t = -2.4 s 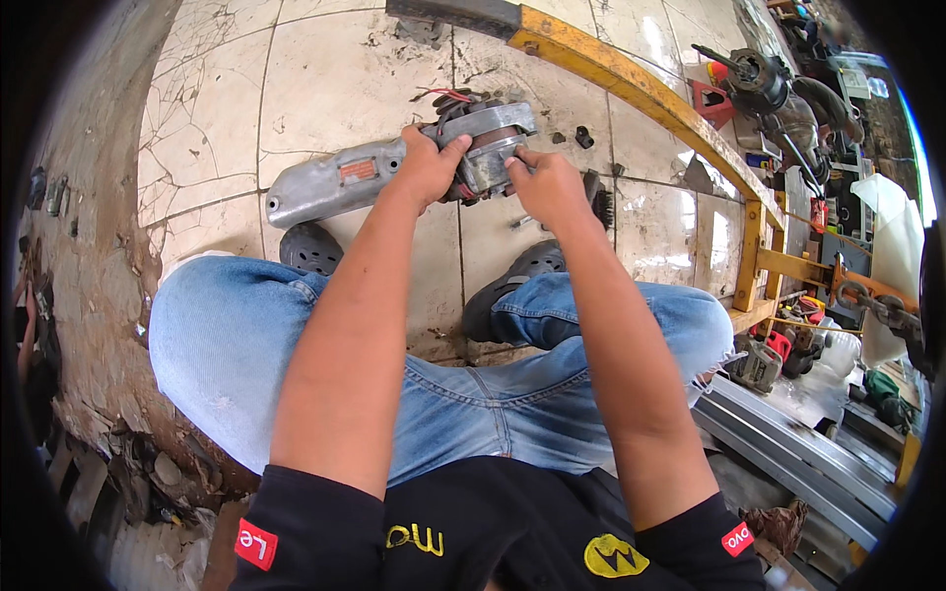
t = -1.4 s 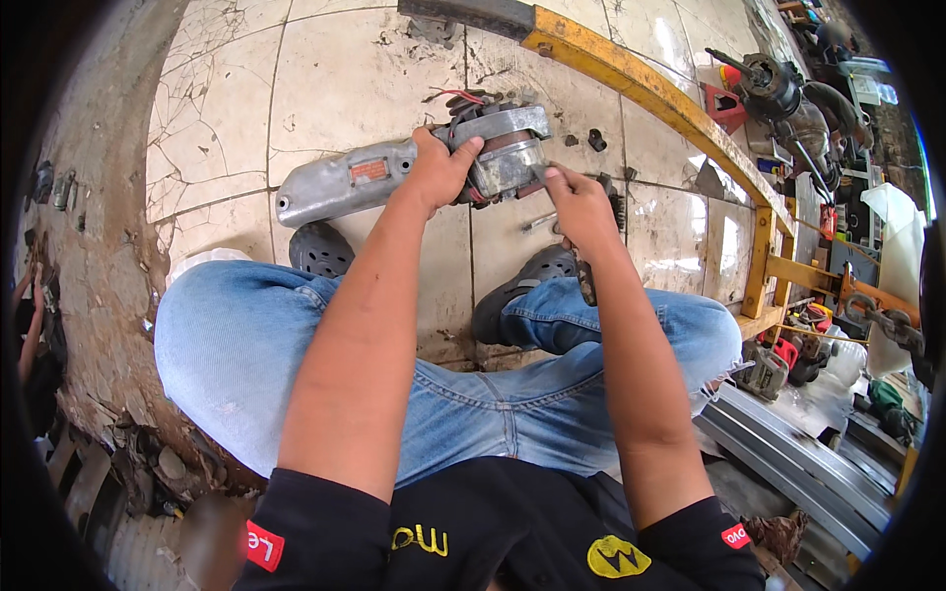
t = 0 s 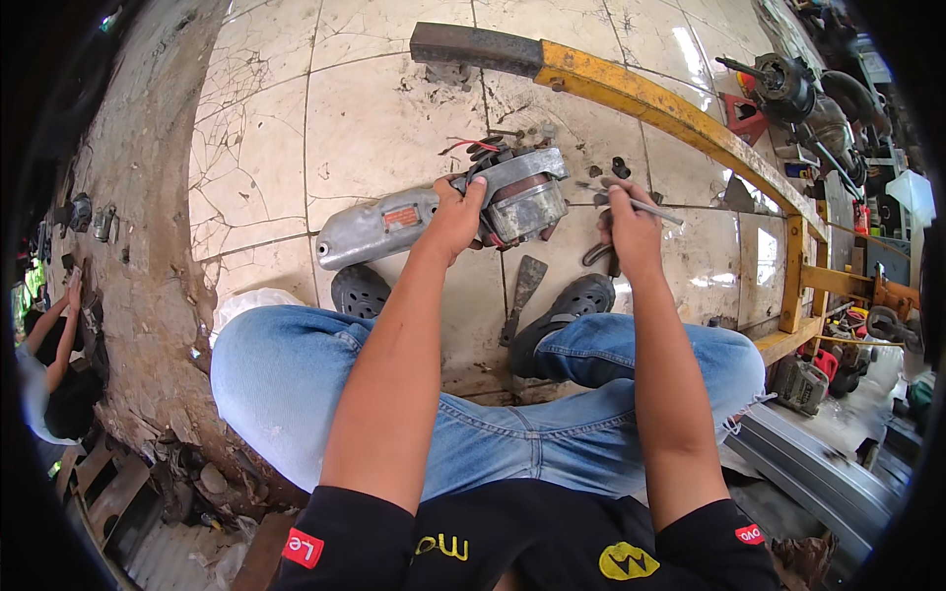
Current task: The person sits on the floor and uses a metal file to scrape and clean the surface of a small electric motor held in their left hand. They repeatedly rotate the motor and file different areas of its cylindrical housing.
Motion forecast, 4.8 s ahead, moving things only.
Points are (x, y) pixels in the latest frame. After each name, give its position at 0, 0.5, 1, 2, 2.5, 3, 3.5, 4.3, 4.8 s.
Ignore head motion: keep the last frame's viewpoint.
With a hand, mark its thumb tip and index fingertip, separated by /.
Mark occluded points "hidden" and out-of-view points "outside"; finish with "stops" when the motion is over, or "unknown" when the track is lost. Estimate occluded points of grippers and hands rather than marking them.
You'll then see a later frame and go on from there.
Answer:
thin silver metal file: (640, 207) (602, 197) (574, 209) (640, 195) (586, 209) (571, 228) (627, 224) (637, 215) (618, 192)
right hand: (605, 193)/(599, 191) (573, 195)/(570, 186) (558, 206)/(558, 200) (609, 188)/(606, 185) (550, 211)/(548, 206) (547, 225)/(544, 218) (599, 218)/(595, 215) (606, 202)/(603, 200) (572, 189)/(567, 187)

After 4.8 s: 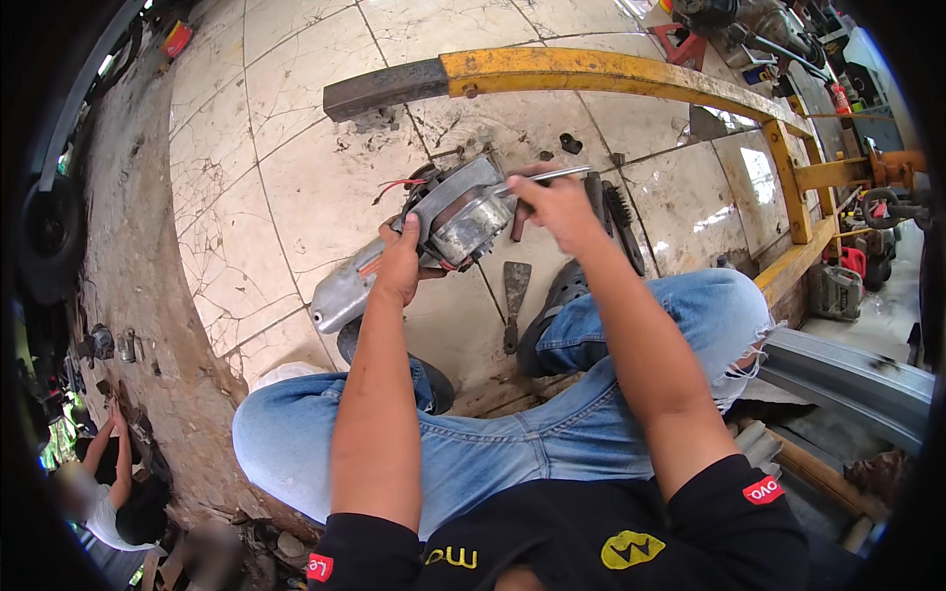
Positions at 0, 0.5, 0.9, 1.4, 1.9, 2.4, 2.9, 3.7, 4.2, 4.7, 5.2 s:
putty knife scraper with dark handle: (514, 301) (514, 301) (514, 301) (514, 301) (514, 301) (514, 301) (514, 301) (527, 291) (552, 238) (541, 272) (528, 290)
thin silver metal file: (538, 177) (505, 188) (544, 189) (585, 188) (550, 191) (518, 199) (564, 236) (542, 198) (542, 198) hidden hidden
left hand: (415, 207)/(413, 216) (413, 207)/(414, 214) (414, 207)/(412, 215) (413, 205)/(410, 214) (413, 206)/(410, 216) (415, 204)/(411, 214) (417, 207)/(411, 219) (431, 211)/(415, 221) (433, 199)/(415, 208) stops
right hand: (510, 187)/(509, 185) (485, 194)/(487, 193) (529, 190)/(528, 190) (553, 182)/(553, 182) (524, 192)/(519, 189) (506, 197)/(503, 196) (550, 227)/(551, 246) (520, 308)/(535, 286) (550, 221)/(558, 221) (523, 237)/(542, 210) (510, 247)/(529, 240)

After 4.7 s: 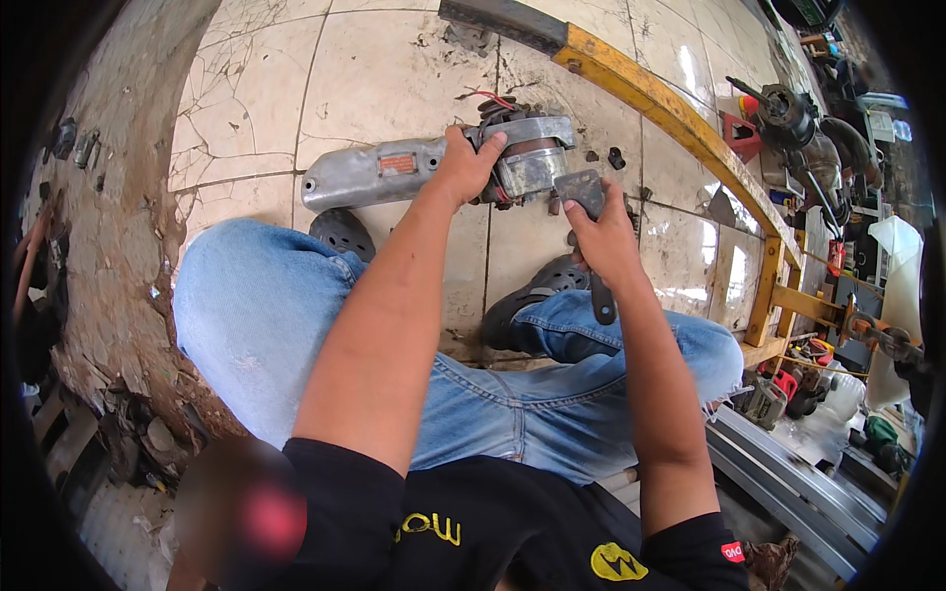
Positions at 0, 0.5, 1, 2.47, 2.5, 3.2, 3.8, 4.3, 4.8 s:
putty knife scraper with dark handle: (591, 241) (571, 249) (573, 248) (582, 249) (580, 249) (570, 252) (564, 245) (561, 235) (555, 230)
right hand: (571, 206)/(592, 194) (553, 209)/(568, 212) (551, 205)/(564, 211) (559, 202)/(567, 204) (558, 202)/(566, 206) (549, 196)/(555, 208) (553, 194)/(558, 201) (538, 181)/(547, 187) (532, 172)/(540, 175)

